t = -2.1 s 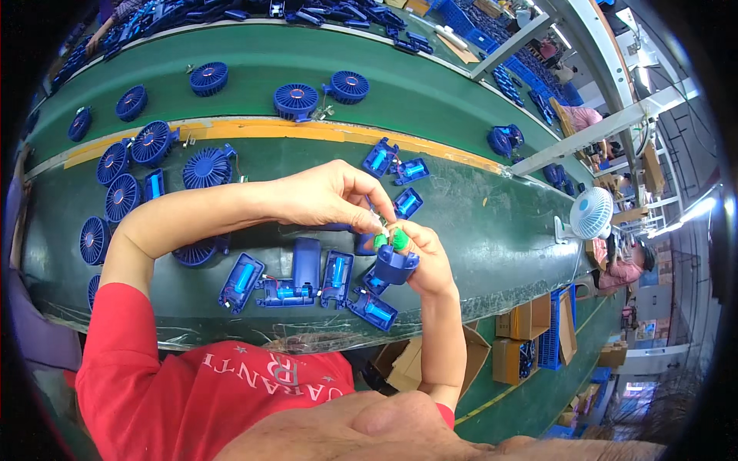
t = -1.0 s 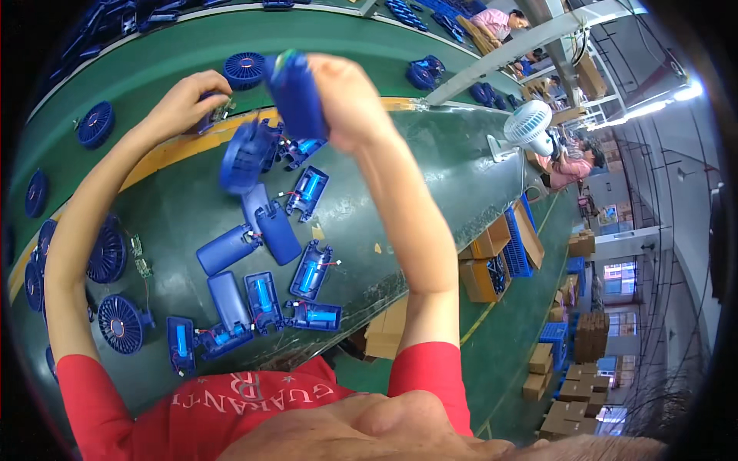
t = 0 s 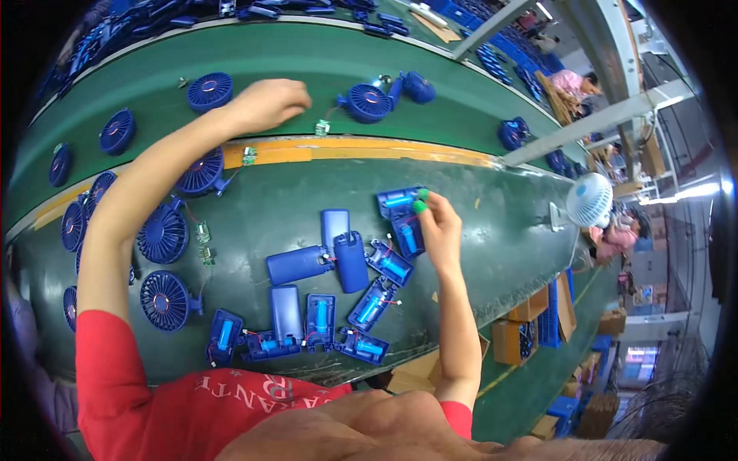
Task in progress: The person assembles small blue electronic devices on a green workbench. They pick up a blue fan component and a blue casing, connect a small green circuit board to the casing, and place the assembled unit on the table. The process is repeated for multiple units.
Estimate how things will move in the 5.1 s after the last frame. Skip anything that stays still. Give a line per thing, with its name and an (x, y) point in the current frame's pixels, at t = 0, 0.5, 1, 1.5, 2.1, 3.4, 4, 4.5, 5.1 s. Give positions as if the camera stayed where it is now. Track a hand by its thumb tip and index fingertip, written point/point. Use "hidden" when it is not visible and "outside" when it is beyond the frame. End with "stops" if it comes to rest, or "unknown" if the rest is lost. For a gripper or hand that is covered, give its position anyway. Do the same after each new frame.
blue fan head with circuit board: (368, 103) (339, 107) (322, 132) (305, 212) hidden (328, 160) (468, 137) stops
blue fan head with circuit board: (210, 91) (210, 91) (210, 91) (210, 91) (210, 91) (210, 91) (329, 87) (331, 135) (311, 226)
blue battery casing: (408, 234) (408, 234) (404, 236) (424, 232) (379, 276) (411, 134) (410, 146) stops
blue battery casing: (399, 203) (399, 203) (399, 203) (399, 203) (399, 203) (399, 203) (395, 192) (404, 219) (395, 259)
left hand: (298, 112)/(302, 106) (297, 122)/(304, 115) (297, 128)/(297, 119) (327, 181)/(345, 166) (350, 243)/(370, 231) (301, 89)/(308, 75) (288, 91)/(292, 82) (322, 123)/(333, 127) (335, 192)/(346, 179)
right hand: (418, 207)/(420, 195) (437, 222)/(438, 213) (414, 224)/(415, 217) (434, 213)/(423, 195) (381, 242)/(367, 230) (409, 105)/(395, 109) (403, 221)/(390, 206) (412, 200)/(404, 179) (396, 232)/(388, 213)

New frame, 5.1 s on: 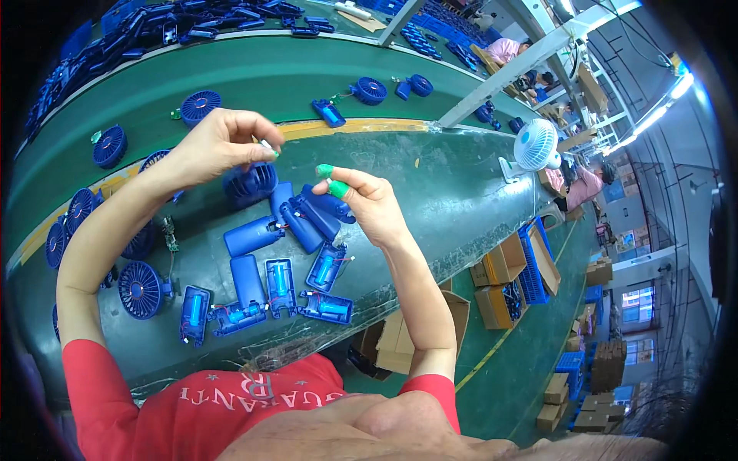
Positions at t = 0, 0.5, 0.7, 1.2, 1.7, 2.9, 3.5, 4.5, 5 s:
blue fan head with circuit board: (250, 182) (246, 198) (233, 193) (229, 197) (226, 188) (289, 95) (355, 84) stops
blue fan head with circuit board: (201, 108) (201, 108) (201, 108) (201, 108) (201, 108) (201, 108) (280, 81) (290, 105) (281, 126)
blue battery casing: (330, 204) (306, 204) (301, 193) (290, 205) (285, 182) (323, 63) hidden (333, 85) (333, 85)
blue battery casing: (317, 219) (317, 219) (317, 219) (317, 219) (317, 219) (317, 219) (311, 213) (357, 194) (351, 190)
left hand: (268, 154)/(277, 144) (282, 182)/(283, 167) (286, 174)/(294, 162) (287, 182)/(295, 171) (286, 163)/(283, 155) (250, 107)/(258, 91) (268, 100)/(274, 99) (283, 138)/(286, 129) (285, 147)/(289, 140)
right hand: (331, 185)/(321, 172) (317, 185)/(309, 182) (316, 172)/(304, 176) (305, 182)/(297, 185) (300, 161)/(294, 169) (361, 59)/(357, 54) (309, 229)/(302, 212) (366, 181)/(374, 162) (354, 170)/(354, 167)

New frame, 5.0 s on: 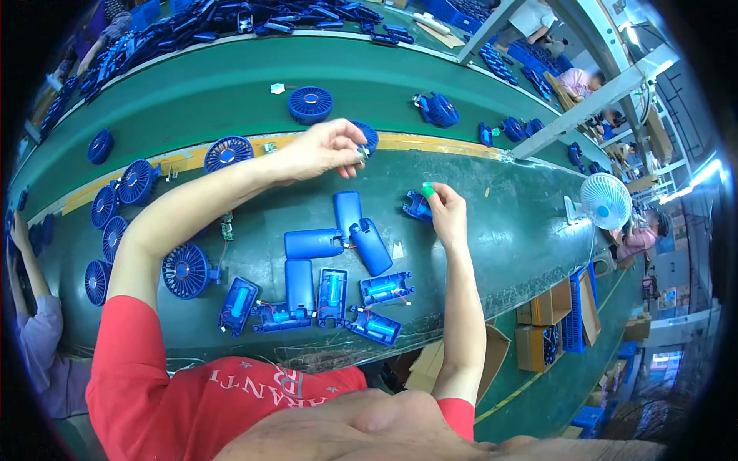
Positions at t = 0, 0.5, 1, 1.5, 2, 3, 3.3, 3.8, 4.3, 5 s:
blue fan head with circuit board: (362, 137) (368, 159) (368, 165) (369, 156) (424, 131) stops
blue fan head with circuit board: (309, 104) (309, 104) (309, 104) (309, 104) (315, 102) (262, 112) (269, 101) (296, 103) (312, 159) (306, 179)
blue battery casing: (419, 209) (394, 226) (392, 231) (420, 156) (459, 134) stops
blue battery casing: (385, 288) (385, 288) (385, 288) (385, 288) (385, 288) (379, 286) (427, 254) (436, 270) (401, 249) (366, 244)
left hand: (360, 156)/(365, 150) (374, 188)/(381, 183) (369, 192)/(374, 182) (379, 122)/(378, 107) (356, 127)/(347, 115) (293, 132)/(298, 127) (284, 121)/(289, 113) (295, 112)/(297, 104) (338, 190)/(352, 177) (348, 211)/(365, 201)
right hand: (425, 189)/(425, 187) (395, 193)/(379, 198) (387, 194)/(372, 203) (424, 132)/(413, 138) (450, 190)/(456, 184) (407, 300)/(409, 297) (450, 257)/(452, 250) (452, 254)/(453, 243) (406, 225)/(403, 214) (370, 211)/(355, 209)

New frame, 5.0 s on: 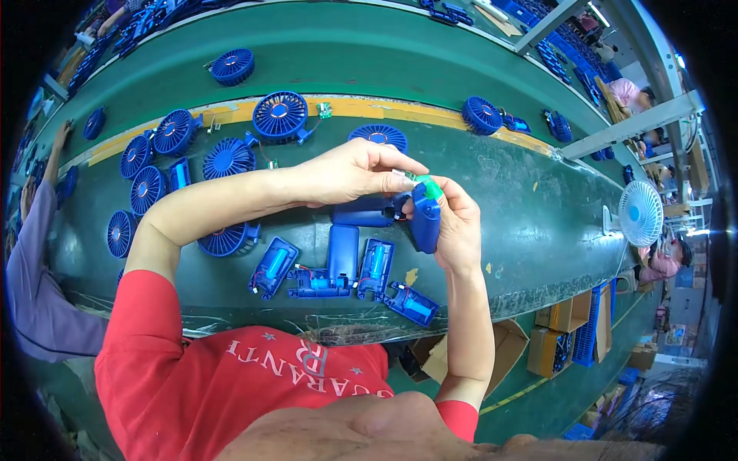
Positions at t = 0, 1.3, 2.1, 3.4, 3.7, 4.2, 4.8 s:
blue fan head with circuit board: (377, 141) (385, 126) (377, 131) (464, 81) stops
blue fan head with circuit board: (233, 66) (233, 66) (233, 66) (354, 67) (361, 92) (371, 135) (368, 142)
blue battery casing: (424, 219) (409, 219) (425, 128) (446, 57) stops
blue battery casing: (422, 221) (422, 221) (422, 221) (443, 211) (437, 209) (399, 209) (399, 227)
left hand: (410, 182)/(426, 175) (394, 206)/(412, 189) (421, 111)/(421, 103) (328, 59)/(339, 51) (371, 106)/(383, 106) (385, 177)/(409, 170) (380, 187)/(403, 178)
right hand: (430, 186)/(414, 182) (415, 209)/(418, 207) (453, 128)/(448, 128) (455, 199)/(462, 189) (445, 192)/(444, 188) (419, 192)/(413, 187) (395, 197)/(390, 198)

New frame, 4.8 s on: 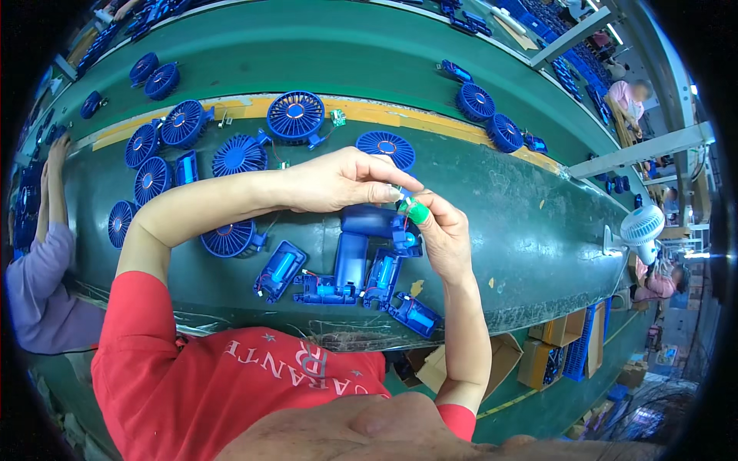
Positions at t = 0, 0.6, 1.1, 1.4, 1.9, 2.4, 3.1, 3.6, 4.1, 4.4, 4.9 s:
blue fan head with circuit board: (384, 151) (381, 157) (381, 154) (381, 155) (390, 150) (487, 98) stops
blue fan head with circuit board: (161, 81) (161, 81) (161, 81) (161, 81) (161, 81) (161, 81) (212, 73) (217, 73) (247, 66) (306, 68) (350, 102)
blue battery casing: (406, 236) (405, 245) (404, 243) (406, 243) (409, 228) (391, 53) stops
blue battery casing: (410, 195) (410, 195) (410, 195) (410, 195) (410, 199) (409, 201) (463, 188) (448, 181) (449, 189) (422, 177) (399, 194)
left hand: (395, 200)/(418, 191) (383, 219)/(393, 206) (380, 226)/(392, 212) (381, 230)/(393, 218) (399, 205)/(405, 193) (313, 53)/(310, 26) (266, 72)/(260, 55) (256, 73)/(260, 61) (290, 86)/(291, 74) (348, 114)/(342, 100) (379, 152)/(397, 140)
right hand: (408, 210)/(403, 210) (414, 232)/(407, 218) (412, 238)/(407, 223) (412, 243)/(410, 232) (421, 213)/(422, 197) (409, 230)/(416, 191) (489, 210)/(490, 192) (458, 198)/(449, 176) (452, 188)/(451, 180) (434, 159)/(429, 158) (398, 166)/(391, 161)

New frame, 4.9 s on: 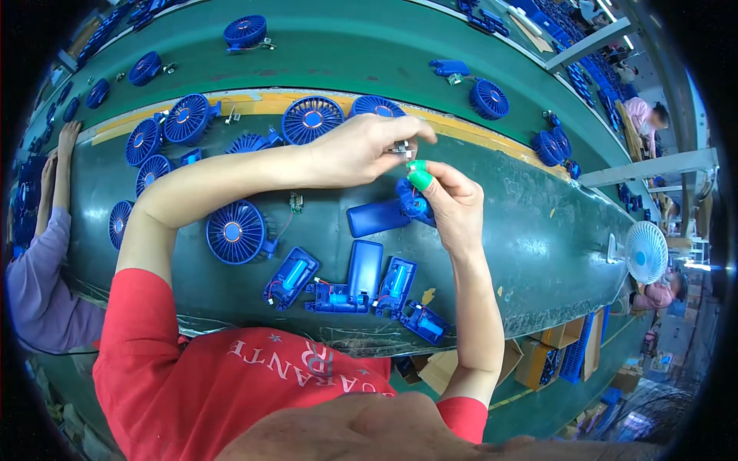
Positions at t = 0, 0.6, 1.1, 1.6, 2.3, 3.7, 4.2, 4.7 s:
blue fan head with circuit board: (376, 111) (411, 148) (405, 158) (392, 92) (481, 93) stops
blue fan head with circuit board: (244, 31) (244, 31) (244, 31) (244, 31) (316, 45) (398, 144) (400, 157) (373, 82)
blue battery casing: (416, 202) (427, 239) (412, 242) (405, 64) (459, 82) stops
blue battery casing: (377, 217) (377, 217) (377, 217) (377, 217) (377, 217) (418, 233) (415, 233) (399, 53)
left hand: (399, 158)/(418, 147) (406, 200)/(422, 191) (400, 207)/(407, 195) (391, 63)/(399, 43) (348, 75)/(348, 60) (415, 204)/(424, 192) (411, 208)/(417, 201) (338, 51)/(344, 35)
right hand: (418, 175)/(411, 168) (422, 210)/(418, 198) (414, 213)/(410, 208) (414, 208)/(411, 180) (459, 202)/(464, 190) (434, 221)/(437, 212) (430, 222)/(432, 209) (385, 301)/(365, 266)

